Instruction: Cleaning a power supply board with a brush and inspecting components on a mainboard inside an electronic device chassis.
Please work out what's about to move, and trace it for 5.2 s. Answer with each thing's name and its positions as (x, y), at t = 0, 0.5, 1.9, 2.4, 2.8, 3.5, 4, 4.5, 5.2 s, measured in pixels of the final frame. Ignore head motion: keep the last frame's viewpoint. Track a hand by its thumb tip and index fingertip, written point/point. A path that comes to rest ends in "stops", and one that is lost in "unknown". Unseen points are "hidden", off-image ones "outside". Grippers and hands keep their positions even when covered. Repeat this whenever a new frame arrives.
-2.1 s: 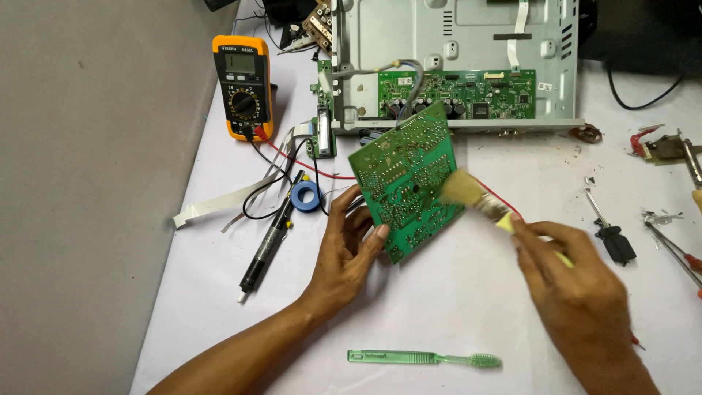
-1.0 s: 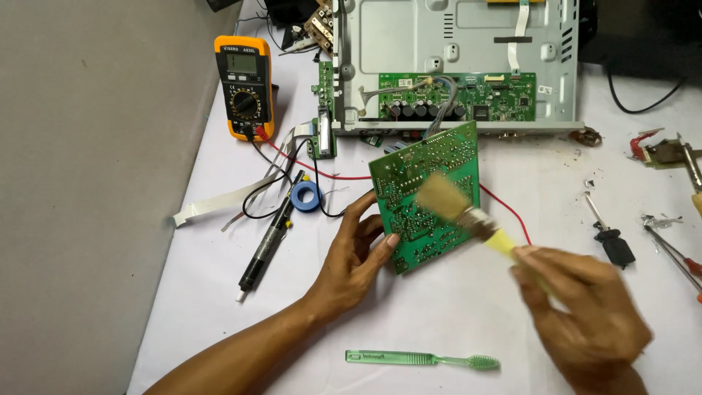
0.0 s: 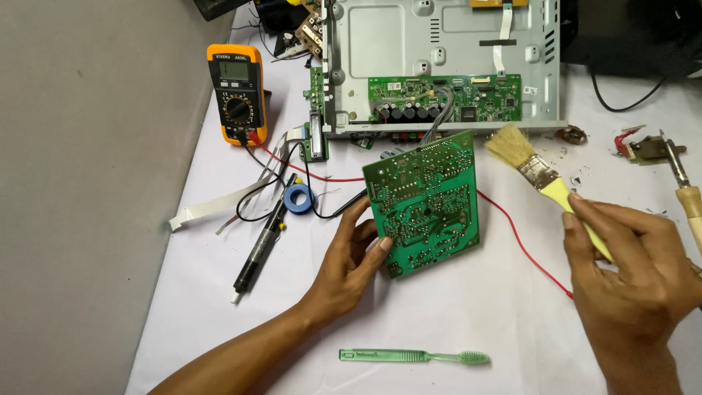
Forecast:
green power supply circuit board: (424, 204) (422, 203) (421, 199) (407, 188) (401, 182) (361, 152) (337, 142) (334, 142) (330, 139)
yellow-handled paintbrush: (554, 190) (564, 202) (526, 203) (446, 257) (451, 257) (488, 261) (484, 267) stops
left hand: (386, 242)/(379, 195) (381, 239)/(375, 192) (382, 237)/(374, 190) (370, 228)/(359, 184) (365, 223)/(349, 181) (328, 204)/(306, 160) (302, 194)/(283, 149) (300, 193)/(281, 147) (299, 190)/(277, 147)
right hand: (569, 210)/(577, 199) (576, 231)/(587, 218) (533, 232)/(539, 226) (486, 282)/(482, 256) (493, 294)/(480, 264) (517, 275)/(506, 255) (376, 302)/(368, 286) (334, 290)/(344, 291) (551, 206)/(548, 188)

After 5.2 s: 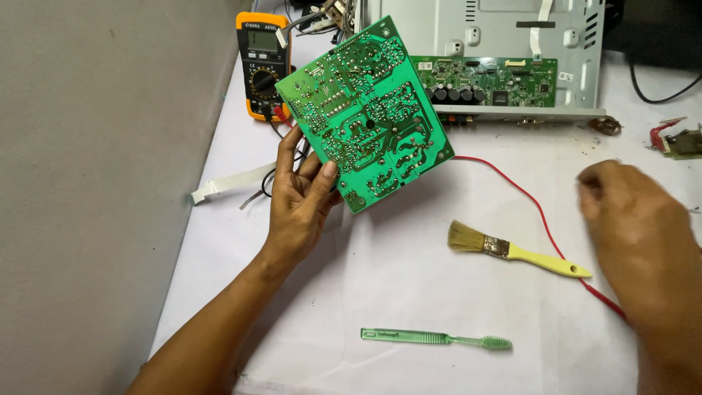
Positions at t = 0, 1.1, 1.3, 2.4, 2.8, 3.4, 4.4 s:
green power supply circuit board: (365, 115) (397, 141) (414, 154) (381, 126) (403, 144) (441, 183) (452, 195)
yellow-handled paintbrush: (517, 252) (517, 252) (521, 243) (564, 216) (575, 208) (600, 244) (542, 256)
left hand: (331, 166)/(309, 121) (358, 185)/(343, 138) (369, 196)/(358, 149) (340, 173)/(322, 129) (358, 186)/(345, 141) (390, 213)/(389, 166) (402, 220)/(401, 175)
right hand: (586, 196)/(584, 177) (492, 228)/(467, 207) (504, 228)/(502, 224) (575, 235)/(583, 216) (595, 229)/(596, 206) (641, 276)/(639, 286) (550, 304)/(558, 300)

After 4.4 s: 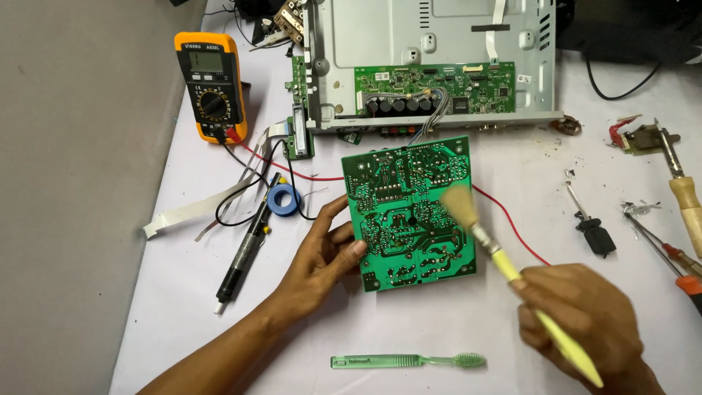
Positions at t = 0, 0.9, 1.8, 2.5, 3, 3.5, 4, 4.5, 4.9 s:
green power supply circuit board: (411, 213) (412, 216) (417, 218) (416, 216) (413, 214) (414, 216) (420, 225) (426, 230) (427, 234)
yellow-handled paintbrush: (507, 268) (499, 308) (531, 249) (466, 317) (488, 306) (519, 269) (478, 267) (441, 287) (445, 297)
left hand: (361, 244)/(360, 194) (364, 243)/(362, 194) (364, 247)/(365, 195) (363, 245)/(363, 194) (362, 242)/(363, 192) (362, 242)/(364, 192) (368, 251)/(372, 203) (373, 260)/(378, 208) (374, 259)/(380, 209)
right hand: (519, 315)/(526, 311) (546, 330)/(519, 318) (554, 285)/(546, 266) (504, 362)/(484, 323) (530, 327)/(509, 313) (566, 295)/(548, 274) (509, 311)/(502, 283) (466, 332)/(452, 300) (483, 333)/(470, 302)

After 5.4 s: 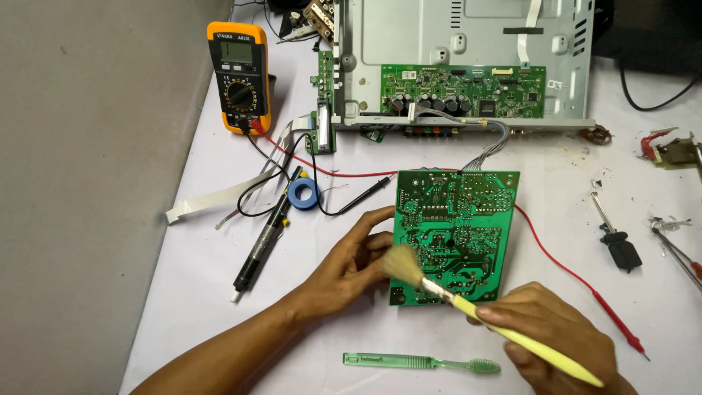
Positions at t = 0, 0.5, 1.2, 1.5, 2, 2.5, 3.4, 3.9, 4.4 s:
green power supply circuit board: (453, 237) (450, 231) (446, 227) (455, 242) (454, 251) (460, 254) outside outside outside
yellow-handled paintbrush: (474, 312) (624, 287) (557, 293) hidden hidden hidden (548, 302) stops
left hand: (397, 259)/(405, 211) (393, 253)/(401, 203) (390, 249)/(394, 199) (395, 260)/(404, 209) (394, 256)/(405, 211) (393, 259)/(405, 215) (388, 238)/(408, 213) (388, 237)/(409, 215) (389, 246)/(408, 224)
right hand: (517, 342)/(490, 309) (664, 270)/(658, 288) (522, 275)/(546, 273) (513, 277)/(510, 273) (498, 286)/(483, 273) (497, 290)/(492, 292) outside outside outside

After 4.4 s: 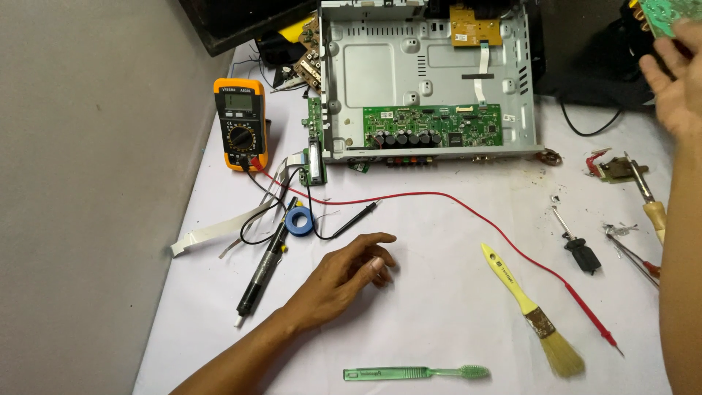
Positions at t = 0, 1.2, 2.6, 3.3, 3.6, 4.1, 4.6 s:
green power supply circuit board: (671, 15) outside stops
stubby black screwdriver: (576, 244) (574, 243) (559, 233) (539, 187) (534, 181) stops
open metal device chassis with mainboard: (429, 83) (430, 84) (447, 94) (442, 94) stops
left hand: (380, 260)/(396, 241) (332, 93)/(316, 74) (327, 129)/(308, 91) (331, 138)/(311, 97) (329, 139)/(309, 97) (328, 139)/(307, 94) (332, 142)/(314, 90)
right hand: (677, 30)/(677, 30) (568, 257)/(580, 233) (556, 239)/(555, 220) (532, 186)/(539, 180) (528, 183)/(533, 177) (529, 178)/(531, 177) (529, 174)/(526, 172)

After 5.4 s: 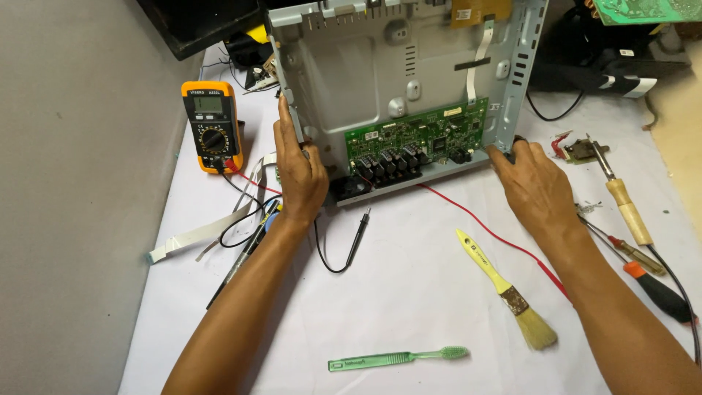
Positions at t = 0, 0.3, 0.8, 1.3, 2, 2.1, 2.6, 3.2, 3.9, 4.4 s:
right hand: (499, 166)/(496, 155) (495, 160)/(501, 154) (479, 158)/(507, 145) (494, 153)/(512, 149) (486, 158)/(513, 146) (491, 155)/(517, 152) (494, 161)/(509, 147) (494, 155)/(510, 149) (488, 154)/(512, 143) (496, 152)/(513, 145)

